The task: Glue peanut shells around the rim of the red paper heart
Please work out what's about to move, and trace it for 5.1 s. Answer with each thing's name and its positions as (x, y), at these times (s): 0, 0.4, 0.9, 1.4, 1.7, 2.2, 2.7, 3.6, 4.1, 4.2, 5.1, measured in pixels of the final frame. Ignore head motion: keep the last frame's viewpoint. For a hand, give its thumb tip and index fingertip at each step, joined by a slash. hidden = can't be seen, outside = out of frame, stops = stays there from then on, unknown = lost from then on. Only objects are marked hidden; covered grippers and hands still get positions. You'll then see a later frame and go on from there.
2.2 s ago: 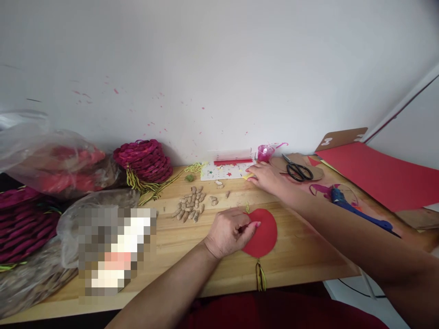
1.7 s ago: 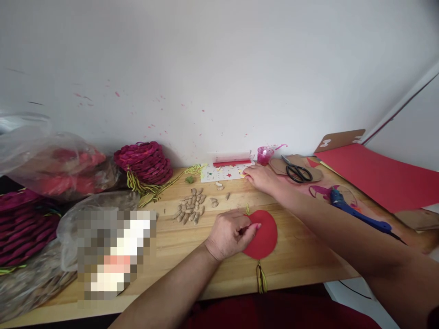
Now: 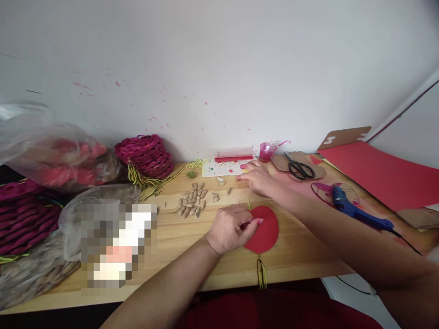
blue hot glue gun: (351, 207) (351, 207) (351, 207) (351, 207) (351, 207) (357, 212) (349, 205) outside (407, 233) (381, 225) (378, 241)
left hand: (260, 219)/(249, 231) (261, 220)/(250, 231) (261, 220)/(250, 231) (261, 220)/(250, 231) (248, 204)/(248, 206) (241, 203)/(243, 196) (234, 197)/(233, 191) (242, 204)/(241, 206) (238, 206)/(239, 199) (237, 205)/(237, 197) (243, 248)/(242, 232)
right hand: (246, 178)/(236, 178) (249, 184)/(238, 182) (231, 181)/(218, 178) (246, 182)/(244, 184) (279, 196)/(272, 189) (377, 221)/(371, 217) (363, 219)/(347, 196) (425, 246)/(395, 239) (386, 237)/(362, 228) (369, 229)/(352, 225) (369, 252)/(357, 247)

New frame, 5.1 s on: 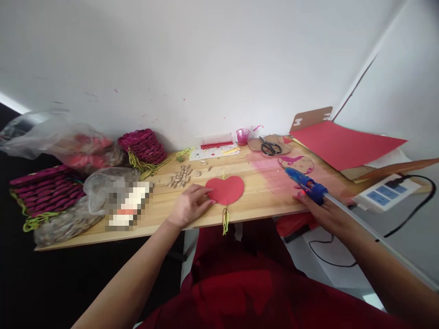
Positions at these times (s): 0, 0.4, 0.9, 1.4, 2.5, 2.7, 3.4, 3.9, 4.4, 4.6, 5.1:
blue hot glue gun: (307, 186) (267, 170) (234, 149) (237, 147) (240, 147) (240, 147) (244, 149) (243, 149) (244, 147) stops
red paper heart with yarn tassel: (225, 190) (227, 188) (229, 184) (225, 179) (229, 181) (229, 182) (228, 181) (228, 181) (229, 177) stops
left hand: (213, 201)/(213, 191) (222, 200)/(224, 191) (232, 195)/(234, 185) (215, 170)/(213, 172) (215, 174)/(217, 174) (215, 169)/(221, 169) (220, 164)/(220, 162) (222, 161)/(221, 160) (225, 178)/(229, 173) (235, 190)/(235, 180) (231, 189)/(232, 190)
right hand: (299, 193)/(297, 194) (262, 178)/(258, 184) (235, 149)/(233, 160) (239, 151)/(235, 161) (240, 149)/(236, 160) (240, 150)/(235, 160) (240, 151)/(235, 160) (240, 151)/(234, 160) (243, 149)/(237, 157) (243, 149)/(239, 157) (244, 148)/(241, 156)

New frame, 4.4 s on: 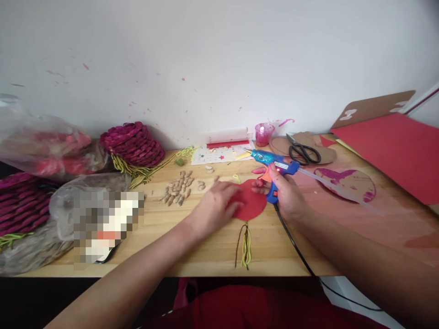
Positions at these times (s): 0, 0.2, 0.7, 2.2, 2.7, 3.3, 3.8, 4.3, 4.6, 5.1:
left hand: (239, 201)/(244, 194) (252, 223)/(253, 205) (247, 223)/(248, 223) (209, 187)/(210, 188) (152, 197)/(155, 201) (161, 177)/(162, 179) (176, 172)/(180, 172) (176, 171)/(178, 174) (133, 155)/(137, 157) outside

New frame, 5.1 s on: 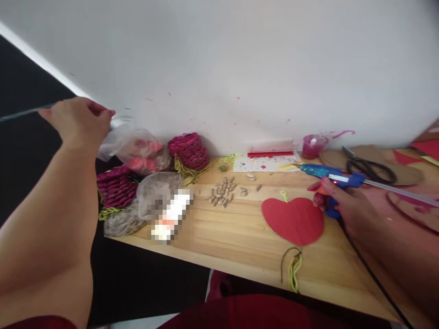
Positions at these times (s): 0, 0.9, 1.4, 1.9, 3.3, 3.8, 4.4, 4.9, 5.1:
left hand: (125, 110)/(112, 121) (237, 173)/(229, 185) (226, 179)/(229, 177) (234, 176)/(235, 176) (238, 174)/(234, 177) (240, 186)/(244, 189) (240, 179)/(243, 180) (240, 183)/(244, 176) (239, 184)/(242, 178)

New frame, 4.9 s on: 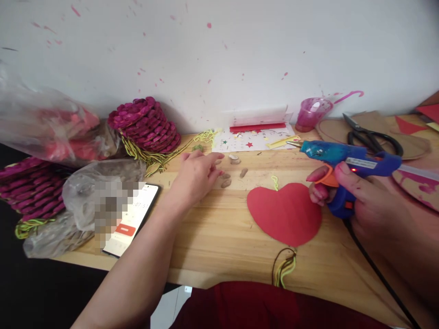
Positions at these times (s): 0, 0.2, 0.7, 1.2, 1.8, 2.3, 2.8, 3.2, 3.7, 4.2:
blue hot glue gun: (352, 162) (351, 163) (351, 163) (352, 163) (351, 163) (354, 162) (348, 166) (347, 166) (342, 167) (335, 166)
left hand: (218, 169)/(224, 159) (217, 170)/(221, 162) (220, 174)/(223, 176) (221, 173)/(227, 175) (220, 171)/(225, 173) (224, 175)/(227, 177) (225, 174)/(228, 178) (225, 171)/(227, 173) (199, 164)/(205, 162) (191, 160)/(198, 162)
right hand: (332, 164)/(316, 178) (332, 164)/(316, 177) (333, 164)/(315, 178) (333, 164)/(315, 176) (334, 163)/(314, 177) (335, 161)/(315, 177) (324, 165)/(312, 180) (324, 165)/(311, 180) (317, 165)/(311, 184) (315, 165)/(317, 179)

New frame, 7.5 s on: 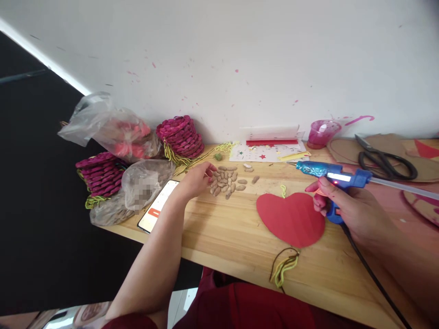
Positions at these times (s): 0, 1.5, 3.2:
left hand: (209, 180)/(215, 173) (216, 193)/(218, 187) outside

